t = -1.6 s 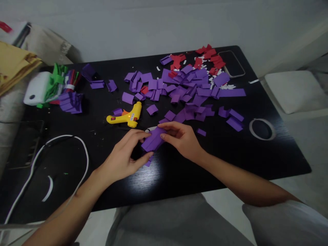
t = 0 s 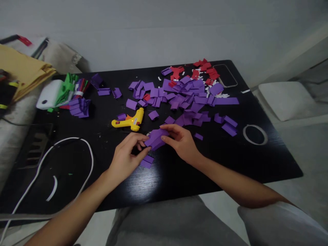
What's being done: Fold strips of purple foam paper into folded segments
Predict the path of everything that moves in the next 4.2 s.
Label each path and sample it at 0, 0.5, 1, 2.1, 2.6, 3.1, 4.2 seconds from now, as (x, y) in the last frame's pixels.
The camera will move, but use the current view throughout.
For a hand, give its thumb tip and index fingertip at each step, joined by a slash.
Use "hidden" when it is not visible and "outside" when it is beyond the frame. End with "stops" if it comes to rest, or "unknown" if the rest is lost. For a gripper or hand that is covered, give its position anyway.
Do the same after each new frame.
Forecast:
creased purple foam paper strip: (156, 139) (156, 142) (156, 147) (159, 161) (159, 161) (160, 159) (158, 162)
left hand: (149, 147)/(149, 139) (149, 145)/(152, 139) (150, 149)/(156, 144) (148, 159)/(155, 154) (151, 159)/(155, 152) (152, 156)/(155, 151) (151, 159)/(156, 157)
right hand: (160, 137)/(161, 128) (157, 142)/(157, 132) (158, 140)/(156, 138) (156, 155)/(153, 149) (155, 153)/(155, 148) (155, 151)/(156, 146) (155, 153)/(156, 150)

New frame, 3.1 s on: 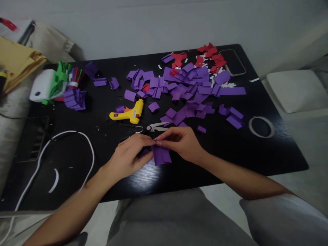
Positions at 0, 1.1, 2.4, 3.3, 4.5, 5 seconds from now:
creased purple foam paper strip: (160, 152) (158, 156) (157, 153) (156, 162) (156, 172) (157, 158)
left hand: (152, 150)/(156, 145) (151, 152)/(157, 150) (148, 153)/(148, 154) (150, 158)/(147, 156) (147, 162)/(151, 167) (148, 159)/(149, 159)
right hand: (156, 145)/(157, 140) (155, 147)/(157, 143) (160, 156)/(158, 154) (158, 159)/(155, 159) (157, 171)/(155, 168) (159, 157)/(157, 155)

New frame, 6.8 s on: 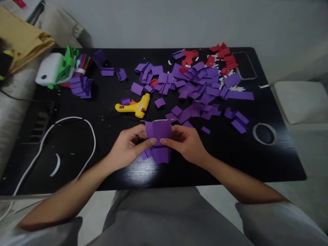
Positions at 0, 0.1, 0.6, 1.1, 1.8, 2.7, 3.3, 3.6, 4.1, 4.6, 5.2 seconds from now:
creased purple foam paper strip: (159, 140) (159, 140) (157, 141) (160, 134) (158, 133) (155, 134) (155, 134) (153, 136) (152, 137) (153, 137) (157, 135)
left hand: (157, 141)/(158, 135) (157, 140)/(157, 135) (147, 139)/(154, 140) (146, 129)/(144, 133) (158, 137)/(154, 142) (157, 134)/(151, 139) (157, 138)/(154, 136) (160, 139)/(158, 138) (159, 140)/(159, 138) (159, 141)/(158, 139) (159, 139)/(156, 140)
right hand: (159, 143)/(160, 134) (159, 142)/(160, 135) (170, 128)/(171, 125) (161, 135)/(163, 138) (159, 139)/(162, 138) (157, 142)/(159, 142) (160, 137)/(162, 145) (159, 140)/(159, 145) (160, 139)/(161, 145) (159, 141)/(161, 145) (162, 137)/(163, 138)

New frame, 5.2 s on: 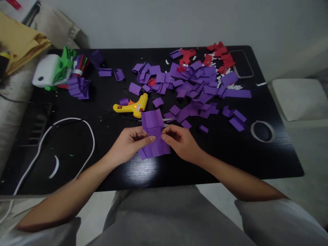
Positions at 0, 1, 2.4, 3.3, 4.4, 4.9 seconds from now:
creased purple foam paper strip: (156, 135) (164, 130) (156, 137) (154, 140) (161, 143) (160, 139)
left hand: (157, 139)/(155, 140) (153, 139)/(151, 144) (156, 140)/(156, 129) (149, 140)/(150, 136) (155, 143)/(151, 137) (154, 138)/(151, 133)
right hand: (161, 136)/(162, 138) (161, 131)/(163, 132) (157, 138)/(159, 134) (180, 124)/(162, 136) (161, 132)/(162, 126) (158, 139)/(162, 134)

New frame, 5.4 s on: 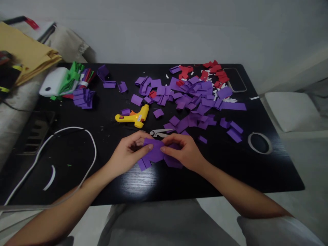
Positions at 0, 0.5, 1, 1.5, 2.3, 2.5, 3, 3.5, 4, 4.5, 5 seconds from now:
creased purple foam paper strip: (161, 152) (161, 158) (159, 159) (160, 166) (154, 152) (154, 153) (152, 154) (154, 154) (152, 150) (155, 153) (156, 153)
left hand: (154, 146)/(154, 143) (149, 144)/(153, 146) (153, 152)/(156, 138) (156, 146)/(153, 149) (155, 150)/(154, 148) (155, 151)/(157, 145) (153, 148)/(157, 146) (157, 151)/(156, 149) (154, 144)/(153, 145) (155, 146)/(155, 141) (156, 153)/(153, 141)
right hand: (159, 150)/(161, 145) (159, 150)/(162, 146) (155, 156)/(158, 151) (155, 160)/(155, 156) (158, 150)/(160, 141) (158, 149)/(160, 143) (162, 145)/(159, 143) (156, 150)/(158, 149) (170, 130)/(166, 133) (157, 152)/(161, 145) (156, 155)/(157, 148)

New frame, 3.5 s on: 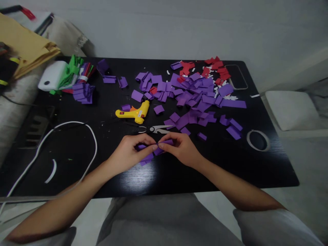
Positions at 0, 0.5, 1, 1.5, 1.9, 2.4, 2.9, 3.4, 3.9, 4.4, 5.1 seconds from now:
creased purple foam paper strip: (154, 150) (152, 146) (155, 149) (156, 148) (155, 148) (156, 149) (157, 153) (158, 154) (157, 141) (154, 152) (154, 148)
left hand: (157, 147)/(156, 145) (154, 139)/(153, 141) (155, 142)/(155, 137) (156, 149)/(153, 137) (157, 150)/(153, 138) (153, 141)/(153, 139) (149, 144)/(154, 145) (152, 141)/(152, 139) (159, 146)/(154, 134) (158, 149)/(156, 145) (152, 143)/(153, 143)
right hand: (156, 146)/(158, 145) (171, 126)/(166, 129) (157, 147)/(161, 140) (156, 150)/(157, 143) (155, 153)/(158, 146) (158, 146)/(160, 141) (157, 148)/(160, 144) (157, 152)/(156, 143) (160, 142)/(166, 138) (157, 147)/(159, 142) (162, 142)/(158, 139)

